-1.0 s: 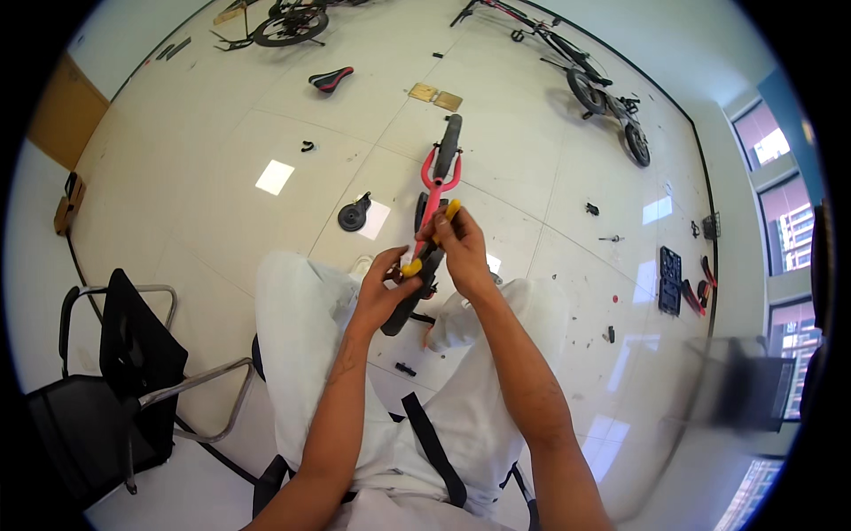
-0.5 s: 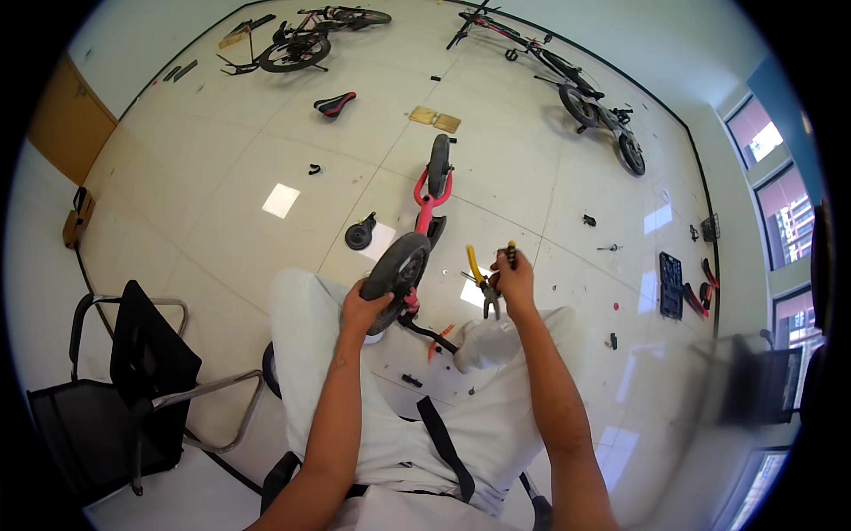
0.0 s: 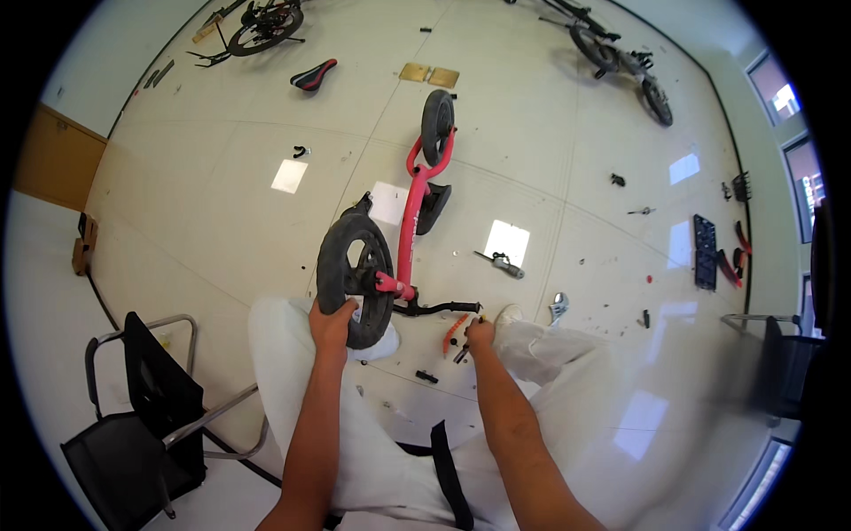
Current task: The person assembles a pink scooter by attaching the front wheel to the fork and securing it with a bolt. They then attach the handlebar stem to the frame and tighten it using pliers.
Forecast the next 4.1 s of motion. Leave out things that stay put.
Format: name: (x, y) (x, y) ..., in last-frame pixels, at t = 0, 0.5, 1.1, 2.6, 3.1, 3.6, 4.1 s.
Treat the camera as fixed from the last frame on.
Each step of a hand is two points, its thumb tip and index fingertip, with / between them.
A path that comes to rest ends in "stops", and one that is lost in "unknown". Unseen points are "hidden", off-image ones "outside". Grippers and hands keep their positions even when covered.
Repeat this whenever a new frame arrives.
pink balance bike (scooter): (410, 226) (414, 231) (416, 214) (342, 342) (384, 307) (426, 263) (441, 291)
yellow-handled pliers: (469, 337) (443, 352) stops
left hand: (354, 301)/(346, 293) (344, 305)/(334, 296) (287, 264)/(289, 263) (223, 290)/(239, 243) (320, 250)/(339, 237) (445, 329)/(445, 304) (370, 256)/(370, 244)
right hand: (473, 320)/(472, 326) (452, 299)/(455, 298) (478, 232)/(487, 236) outside (496, 45)/(530, 84) (529, 74)/(543, 90) (529, 190)/(527, 194)

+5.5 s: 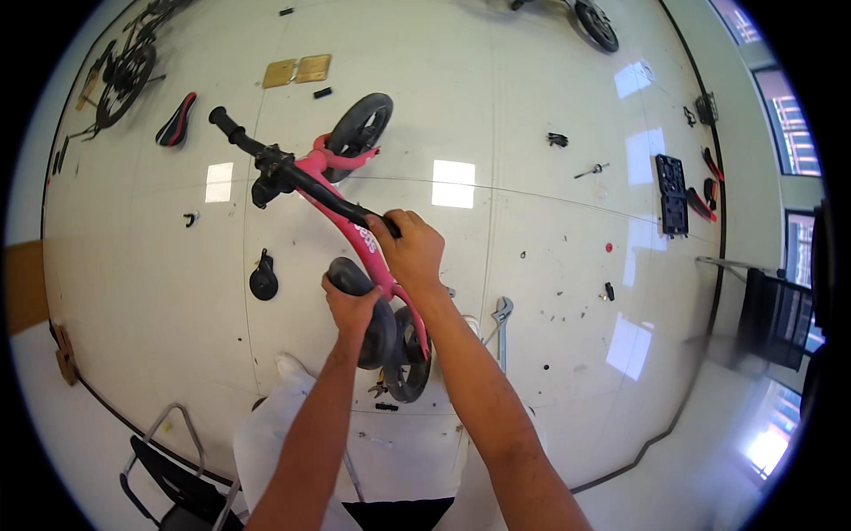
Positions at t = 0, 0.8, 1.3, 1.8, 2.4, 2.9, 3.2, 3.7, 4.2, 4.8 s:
pink balance bike (scooter): (356, 232) (511, 190) (624, 265) (647, 353) (641, 414) (619, 473) (613, 493) (608, 506) (610, 506) (619, 512)
left hand: (380, 286)/(333, 269) (429, 200)/(460, 162) (578, 238)/(606, 227) (628, 336)/(645, 328) (644, 385)/(651, 392) (643, 451)/(635, 465) (632, 476)/(622, 487) (625, 485)/(624, 490) (638, 473)/(636, 475) (714, 374)/(710, 370)
right hand: (379, 216)/(395, 222) (523, 296)/(529, 303) (605, 351)/(602, 357) (624, 412)/(620, 418) (614, 447)/(608, 451) (594, 475)/(589, 475) (602, 489)/(598, 489) (605, 509)/(602, 508) (606, 504)/(591, 506) (604, 512)/(603, 510)

